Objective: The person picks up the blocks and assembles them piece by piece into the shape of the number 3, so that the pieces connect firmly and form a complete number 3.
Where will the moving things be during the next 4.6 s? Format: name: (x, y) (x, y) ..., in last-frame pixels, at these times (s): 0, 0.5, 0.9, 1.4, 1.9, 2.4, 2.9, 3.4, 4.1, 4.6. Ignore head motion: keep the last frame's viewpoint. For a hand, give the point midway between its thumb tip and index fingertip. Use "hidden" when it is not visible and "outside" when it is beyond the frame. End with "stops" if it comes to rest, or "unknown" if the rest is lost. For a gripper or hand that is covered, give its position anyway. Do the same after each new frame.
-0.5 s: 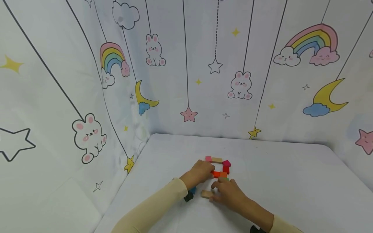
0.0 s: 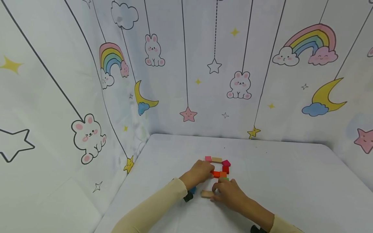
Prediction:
plain wooden rectangular block: (207, 194) (211, 193) (214, 191) (214, 192) (215, 191) (215, 191) hidden hidden hidden hidden
right hand: (213, 199) (217, 197) (219, 196) (221, 197) (220, 196) (220, 195) (205, 194) (195, 193) (195, 192) (200, 192)

